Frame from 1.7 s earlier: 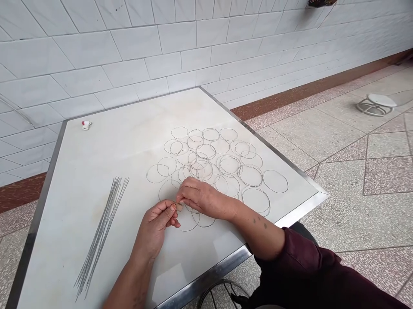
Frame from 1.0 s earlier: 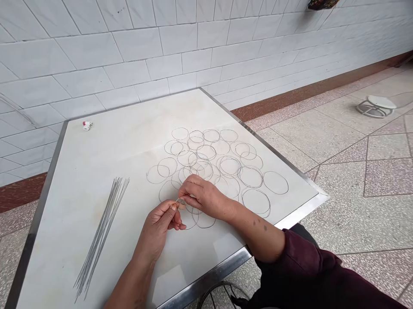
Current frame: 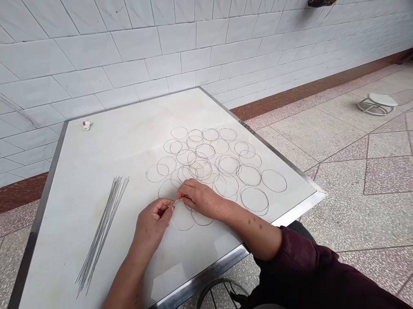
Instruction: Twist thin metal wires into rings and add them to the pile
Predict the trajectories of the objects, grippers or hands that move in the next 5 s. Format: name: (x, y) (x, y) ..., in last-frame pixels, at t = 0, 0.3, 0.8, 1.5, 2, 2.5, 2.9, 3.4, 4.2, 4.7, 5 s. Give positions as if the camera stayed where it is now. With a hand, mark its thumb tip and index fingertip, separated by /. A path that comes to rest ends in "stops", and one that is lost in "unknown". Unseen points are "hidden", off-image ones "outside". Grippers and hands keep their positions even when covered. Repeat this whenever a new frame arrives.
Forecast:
thin wire ring: (183, 215) (184, 221) (183, 221) (180, 209) (180, 209) (179, 197) (175, 195) (170, 192) (174, 193) (178, 198) (178, 202)
left hand: (174, 207)/(174, 203) (176, 212)/(173, 197) (173, 213)/(172, 198) (171, 205)/(173, 200) (174, 204)/(177, 208) (171, 203)/(171, 203) (163, 202)/(160, 202) (160, 203)/(155, 204) (168, 206)/(163, 205) (170, 208)/(169, 209) (171, 208)/(171, 211)
right hand: (183, 198)/(179, 200) (180, 204)/(177, 207) (179, 204)/(175, 205) (181, 196)/(179, 197) (179, 197)/(177, 199) (180, 188)/(180, 188) (185, 179)/(181, 192) (182, 183)/(179, 191) (186, 184)/(180, 189) stops

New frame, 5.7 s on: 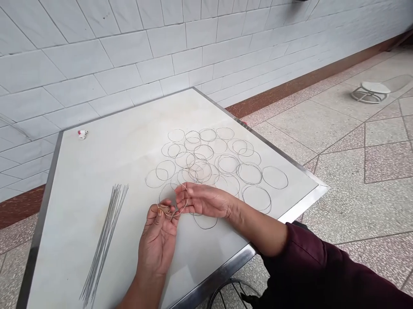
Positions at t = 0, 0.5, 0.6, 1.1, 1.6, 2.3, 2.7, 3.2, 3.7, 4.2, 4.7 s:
left hand: (164, 209)/(160, 212) (167, 213)/(163, 215) (167, 213)/(164, 215) (160, 208)/(156, 211) (161, 206)/(160, 209) (165, 207)/(167, 210) (165, 209)/(168, 212) (165, 208)/(169, 212) (165, 208)/(167, 209) (160, 206)/(164, 201) (156, 206)/(154, 200)
right hand: (186, 191)/(177, 193) (183, 194)/(179, 196) (183, 194)/(179, 195) (179, 208)/(175, 199) (179, 215)/(177, 176) (169, 222)/(171, 182) (167, 225)/(168, 186) (167, 222)/(166, 188) (168, 221)/(167, 191) (170, 216)/(171, 187) (169, 222)/(171, 190)

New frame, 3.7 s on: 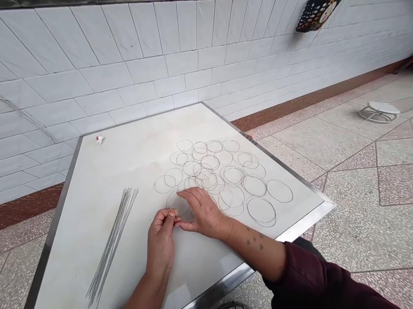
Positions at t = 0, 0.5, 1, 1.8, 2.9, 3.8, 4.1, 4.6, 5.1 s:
thin metal wire: hidden hidden hidden hidden hidden hidden hidden (109, 246) outside
left hand: (174, 210)/(175, 212) (170, 208)/(172, 204) (165, 208)/(164, 202) (165, 208)/(164, 202) (117, 277)/(124, 264) (100, 271)/(107, 249) (118, 253)/(109, 246) (101, 282)/(107, 260) outside/(135, 278)
right hand: (175, 223)/(176, 195) (177, 220)/(179, 192) (175, 226)/(179, 195) (173, 224)/(181, 192) (212, 273)/(203, 276) (209, 274)/(199, 273) (210, 274)/(199, 274) (210, 276)/(199, 277) outside/(178, 299)

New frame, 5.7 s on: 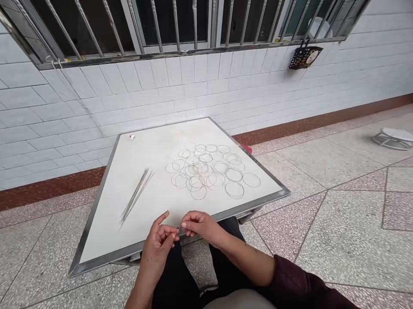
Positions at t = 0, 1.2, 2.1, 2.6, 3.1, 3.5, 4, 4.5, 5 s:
thin metal wire: (180, 229) (190, 222) (190, 222) (191, 234) (200, 239) (199, 243) (205, 260) (203, 267) (205, 271)
left hand: (176, 230)/(168, 213) (178, 225)/(180, 225) (172, 223)/(173, 222) (169, 226)/(169, 223) (176, 235)/(183, 241) (187, 240)/(193, 239) (193, 243)/(208, 265) (193, 247)/(203, 271) (193, 250)/(205, 271)
right hand: (180, 225)/(182, 226) (192, 222)/(193, 226) (205, 217)/(197, 210) (209, 221)/(196, 215) (215, 219)/(202, 206) (211, 233)/(197, 212) (211, 257)/(190, 231) (211, 264)/(183, 242) (206, 267)/(187, 242)

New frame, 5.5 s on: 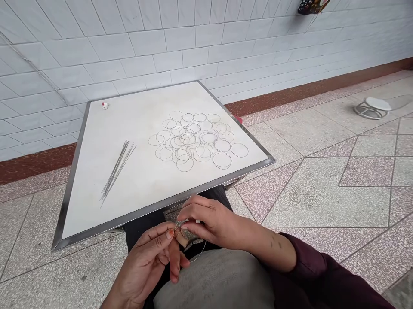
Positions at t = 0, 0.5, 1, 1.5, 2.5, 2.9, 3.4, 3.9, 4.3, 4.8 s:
thin metal wire: (190, 239) (194, 238) (196, 238) (196, 234) (187, 226) (186, 226) (166, 211) (165, 209) stops
left hand: (176, 230)/(182, 242) (184, 233)/(188, 242) (187, 232)/(189, 239) (190, 231)/(196, 240) (179, 228)/(178, 238) (177, 230)/(175, 237) (158, 223)/(154, 228) (155, 216)/(149, 223) (153, 218)/(147, 217) (157, 216)/(150, 215)
right hand: (184, 230)/(178, 225) (183, 225)/(189, 226) (185, 225)/(189, 227) (189, 229)/(191, 233) (181, 208)/(182, 212) (182, 208)/(186, 213) (183, 212)/(180, 213) (178, 219)/(179, 216) (177, 218)/(178, 212) (180, 215)/(184, 208)

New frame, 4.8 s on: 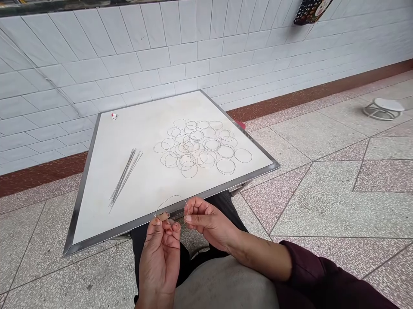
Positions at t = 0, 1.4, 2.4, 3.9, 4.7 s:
thin metal wire: (171, 212) (193, 228) (184, 220) (194, 228) (194, 230)
left hand: (163, 221)/(157, 220) (185, 226)/(185, 231) (176, 222)/(179, 227) (185, 229)/(190, 237) (182, 229)/(188, 234)
right hand: (185, 220)/(189, 213) (190, 210)/(183, 210) (187, 264)/(184, 186) (195, 237)/(183, 215) (192, 218)/(186, 226)

